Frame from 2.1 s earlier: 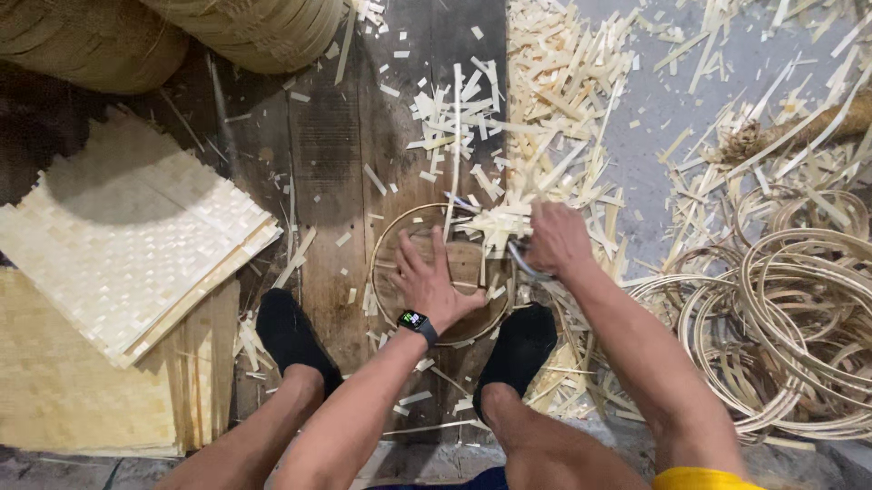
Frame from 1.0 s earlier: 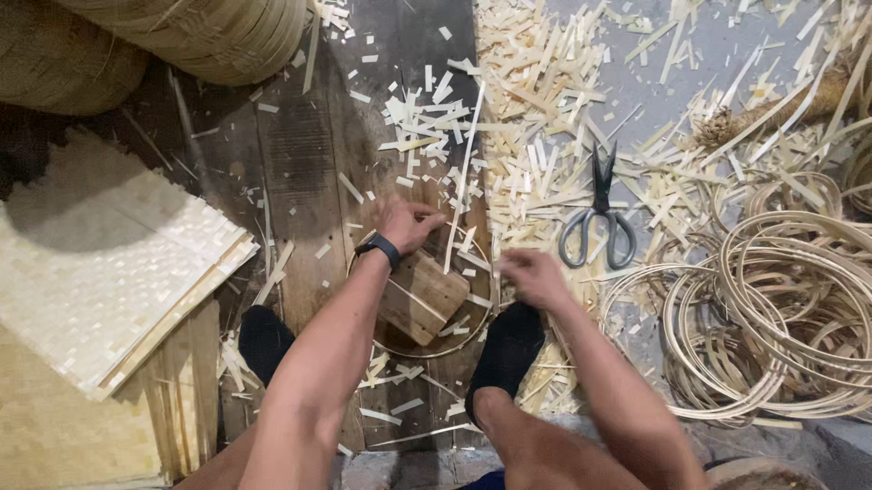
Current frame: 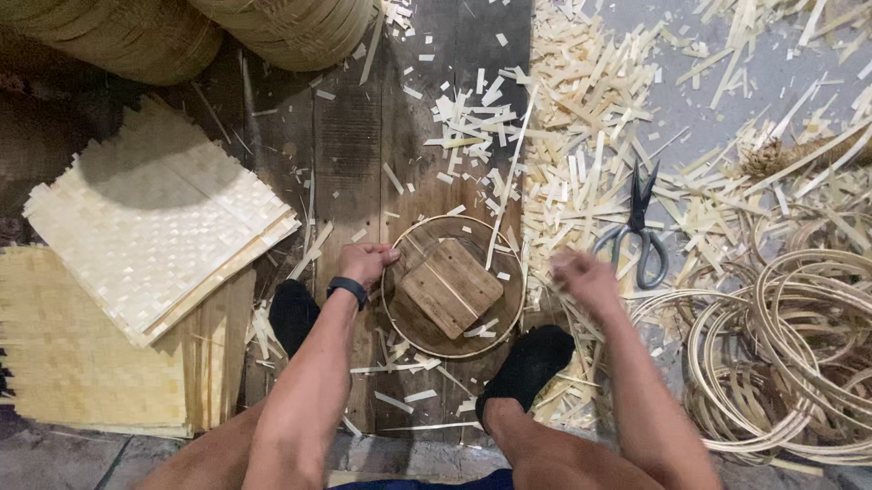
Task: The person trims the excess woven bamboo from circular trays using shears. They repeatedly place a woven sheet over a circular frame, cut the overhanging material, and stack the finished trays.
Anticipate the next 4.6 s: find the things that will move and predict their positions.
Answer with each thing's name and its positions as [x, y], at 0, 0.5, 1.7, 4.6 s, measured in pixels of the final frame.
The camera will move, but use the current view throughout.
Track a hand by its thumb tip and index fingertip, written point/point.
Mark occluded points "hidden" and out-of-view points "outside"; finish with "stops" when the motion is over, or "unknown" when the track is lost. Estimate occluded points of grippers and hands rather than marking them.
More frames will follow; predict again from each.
round bamboo tray with hoop rim: [452, 286] [450, 256] [484, 219] hidden
round wooden mold with block base: [451, 287] [450, 256] [503, 241] [466, 224]
left hand: [395, 251]/[390, 250] [403, 293]/[410, 286] [443, 264]/[440, 237] outside
right hand: [562, 269]/[561, 268] [506, 295]/[503, 300] [505, 257]/[490, 247] [515, 305]/[520, 300]

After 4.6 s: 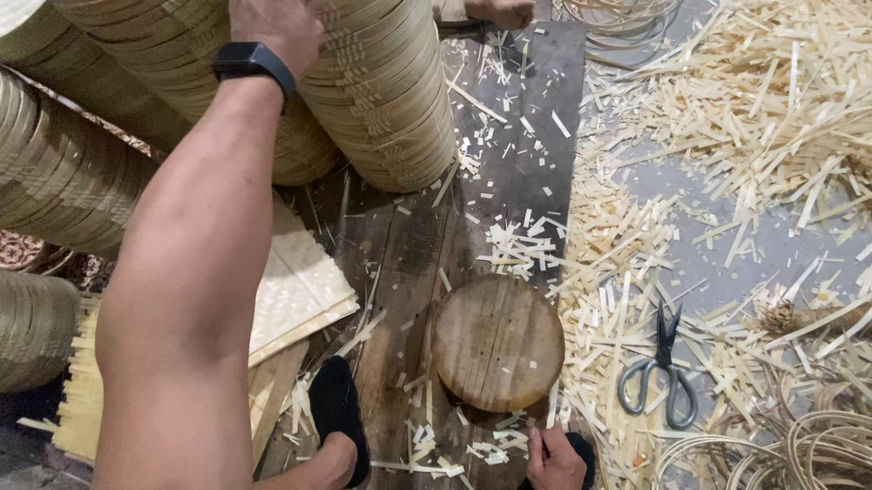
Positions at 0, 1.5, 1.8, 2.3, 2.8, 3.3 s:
pale woven bamboo sheet: [297, 283] [297, 283] [221, 295] [241, 289] [250, 277] [455, 313]
left hand: [307, 2]/[306, 5] [325, 271]/[329, 223] [273, 340]/[267, 329] [299, 325]/[291, 322] [282, 338]/[270, 330] [398, 390]/[404, 375]
right hand: [534, 430]/[538, 426] [524, 432]/[530, 438] [521, 437]/[528, 448] [524, 440]/[529, 451] [522, 437]/[525, 444] [568, 400]/[552, 397]

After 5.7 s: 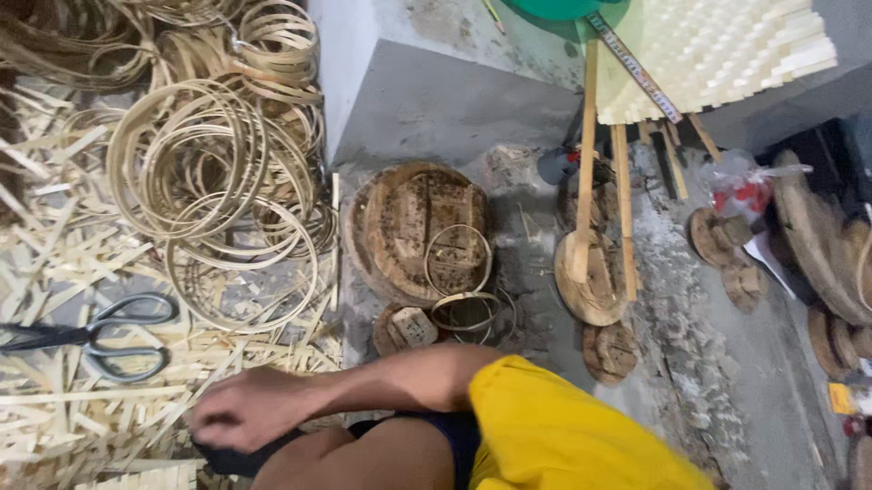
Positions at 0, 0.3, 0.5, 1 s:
pale woven bamboo sheet: [143, 479] [143, 479] outside outside
right hand: [207, 436]/[205, 432] [117, 449]/[122, 398] [75, 452]/[86, 389] outside/[43, 463]

